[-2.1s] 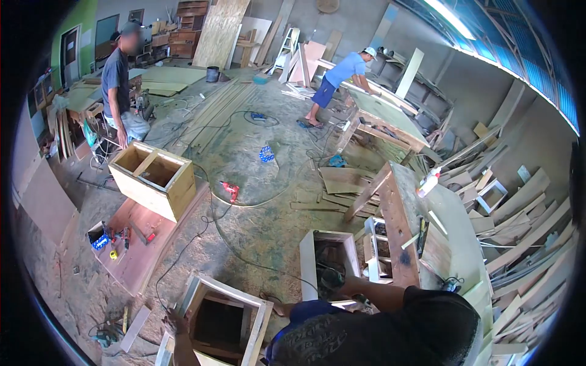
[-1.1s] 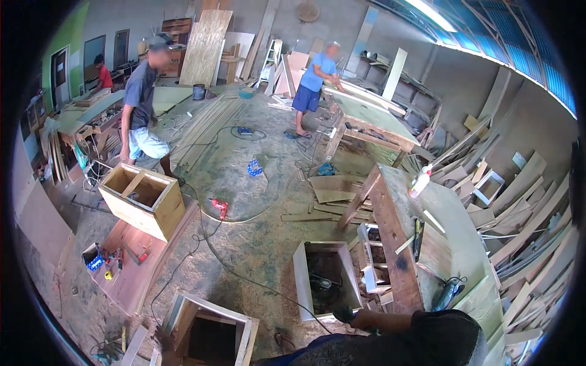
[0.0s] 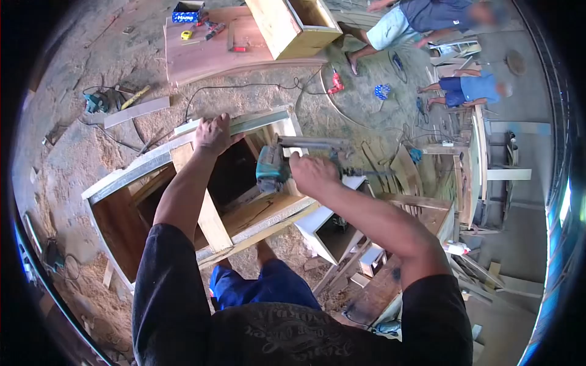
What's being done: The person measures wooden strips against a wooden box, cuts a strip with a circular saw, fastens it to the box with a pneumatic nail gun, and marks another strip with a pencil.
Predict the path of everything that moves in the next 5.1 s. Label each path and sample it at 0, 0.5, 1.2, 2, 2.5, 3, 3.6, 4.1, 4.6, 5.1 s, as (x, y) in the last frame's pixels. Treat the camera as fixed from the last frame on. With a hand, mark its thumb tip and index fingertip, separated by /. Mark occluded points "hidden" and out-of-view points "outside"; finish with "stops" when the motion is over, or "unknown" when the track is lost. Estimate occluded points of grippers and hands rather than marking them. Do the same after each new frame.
teal pneumatic nail gun: (291, 165) (296, 150) (298, 152) (248, 197) (226, 184) (234, 182) (279, 159) (267, 170) (216, 186) (215, 185)
left hand: (243, 135)/(224, 122) (242, 135)/(224, 122) (242, 136)/(224, 122) (237, 138)/(231, 116) stops
right hand: (304, 172)/(302, 161) (303, 157)/(305, 147) (306, 163)/(306, 152) (255, 200)/(241, 195) (233, 185)/(219, 179) (239, 184)/(225, 178) (288, 162)/(282, 151) (277, 174)/(269, 165) (226, 189)/(216, 176) (226, 190)/(217, 178)

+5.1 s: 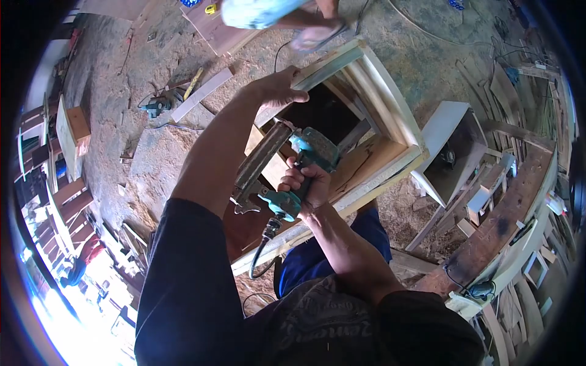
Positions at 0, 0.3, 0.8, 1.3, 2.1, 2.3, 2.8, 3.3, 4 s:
teal pneumatic nail gun: (291, 167) (310, 171) (452, 240) (473, 303) (486, 284) (490, 285) (497, 239) (466, 203) (490, 218)
hammer with yellow and black handle: (525, 231) (525, 231) (525, 231) (525, 231) (525, 231) (525, 231) (525, 231) (525, 231) (521, 254)
left hand: (307, 99)/(297, 72) (309, 97)/(295, 67) (390, 271)/(399, 226) (419, 322)/(418, 312) (432, 303)/(439, 294) (474, 291)/(476, 279) (487, 249)/(480, 248) (450, 238)/(439, 231) (483, 231)/(478, 240)
right hand: (305, 169)/(292, 156) (321, 172)/(307, 157) (459, 256)/(456, 231) (477, 307)/(486, 290) (487, 293)/(487, 291) (491, 290)/(493, 287) (500, 266)/(495, 255) (516, 227)/(515, 229) (521, 253)/(522, 255)

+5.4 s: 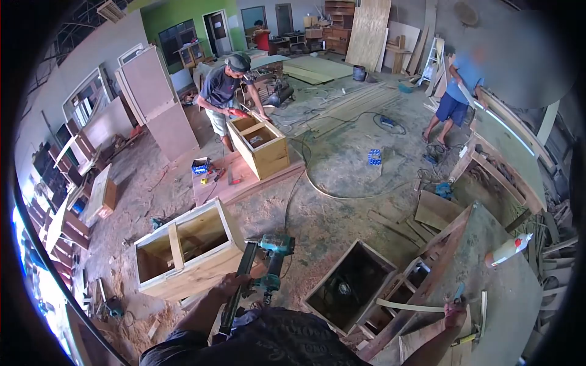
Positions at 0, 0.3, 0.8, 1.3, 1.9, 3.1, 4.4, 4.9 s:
teal pneumatic nail gun: (261, 267) (264, 255) (251, 220) (211, 215) (222, 206) (263, 252) (250, 261) (197, 249)
strip of nails: (458, 297) (439, 295) (309, 239) (209, 220) (204, 216) (257, 237) hidden hidden
left hand: (248, 275)/(250, 283) (251, 265)/(252, 271) (238, 239)/(245, 243) (205, 241)/(211, 243) (218, 239)/(222, 241) (210, 254)/(224, 256) (225, 258)/(230, 264) (162, 261)/(163, 262)
right hand: (459, 302)/(459, 296) (446, 289)/(440, 292) (301, 248)/(305, 248) (206, 213)/(214, 209) (203, 207)/(209, 204) (275, 238)/(275, 241) (255, 253)/(255, 251) (201, 246)/(199, 246)

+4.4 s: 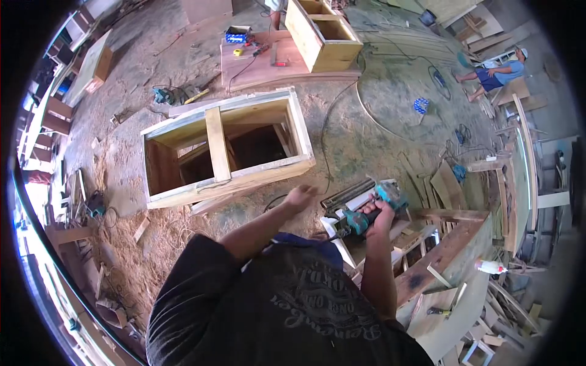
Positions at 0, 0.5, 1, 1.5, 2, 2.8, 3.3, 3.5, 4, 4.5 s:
teal pneumatic nail gun: (364, 207) (293, 171) (272, 115) (268, 112) (247, 116) (232, 119) (236, 111) (233, 108) (231, 105) (267, 95)
left hand: (317, 187)/(313, 191) (202, 172)/(200, 172) (229, 106)/(227, 90) (234, 109)/(232, 100) (234, 102)/(232, 102) (237, 92)/(226, 103) (229, 96)/(229, 102) (229, 95)/(230, 102) (231, 93)/(233, 101) (234, 110)/(233, 99)
right hand: (378, 201)/(372, 196) (298, 170)/(290, 167) (277, 120)/(275, 117) (273, 119)/(270, 116) (252, 124)/(249, 120) (235, 127)/(233, 124) (233, 116)/(232, 118) (230, 114)/(229, 116) (228, 110)/(228, 112) (269, 97)/(269, 100)

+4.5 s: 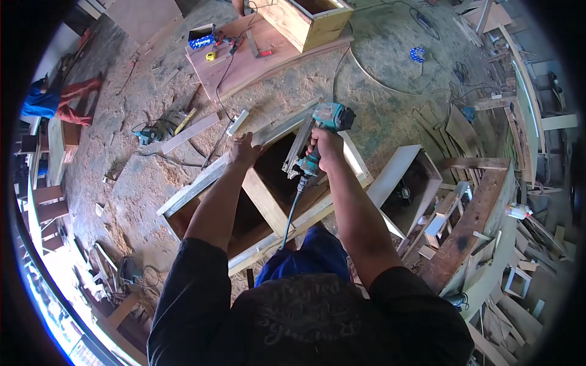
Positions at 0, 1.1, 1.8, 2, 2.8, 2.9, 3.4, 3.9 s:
teal pneumatic nail gun: (317, 135) (303, 146) (443, 239) (448, 244) (470, 271) (470, 279) stops
left hand: (261, 148)/(251, 132) (263, 147)/(252, 134) (322, 218)/(315, 201) (320, 214)/(315, 203) (300, 264)/(297, 258) (299, 263)/(297, 258) (318, 255)/(318, 248) (323, 250)/(326, 244)
right hand: (313, 131)/(314, 135) (296, 143)/(299, 145) (441, 241)/(439, 235) (446, 247)/(445, 240) (468, 280)/(471, 277) (468, 287)/(471, 286) (469, 274)/(472, 278) (458, 303)/(460, 302)

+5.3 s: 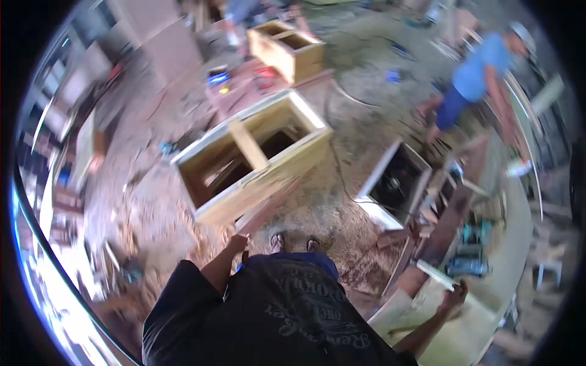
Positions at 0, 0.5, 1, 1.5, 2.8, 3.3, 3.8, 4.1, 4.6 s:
orange pencil: (455, 288) (311, 236) (248, 266) hidden hidden hidden hidden hidden hidden
left hand: (246, 245)/(245, 244) (256, 322)/(255, 322) (241, 336)/(246, 335) (222, 357)/(232, 352) (264, 311)/(267, 304) (312, 327)/(311, 324) (233, 281)/(236, 279) (264, 309)/(265, 306) (223, 287)/(224, 279)
right hand: (457, 284)/(462, 279) (314, 236)/(315, 234) (256, 261)/(259, 261) (214, 274)/(221, 268) (185, 322)/(186, 318) outside outside outside outside

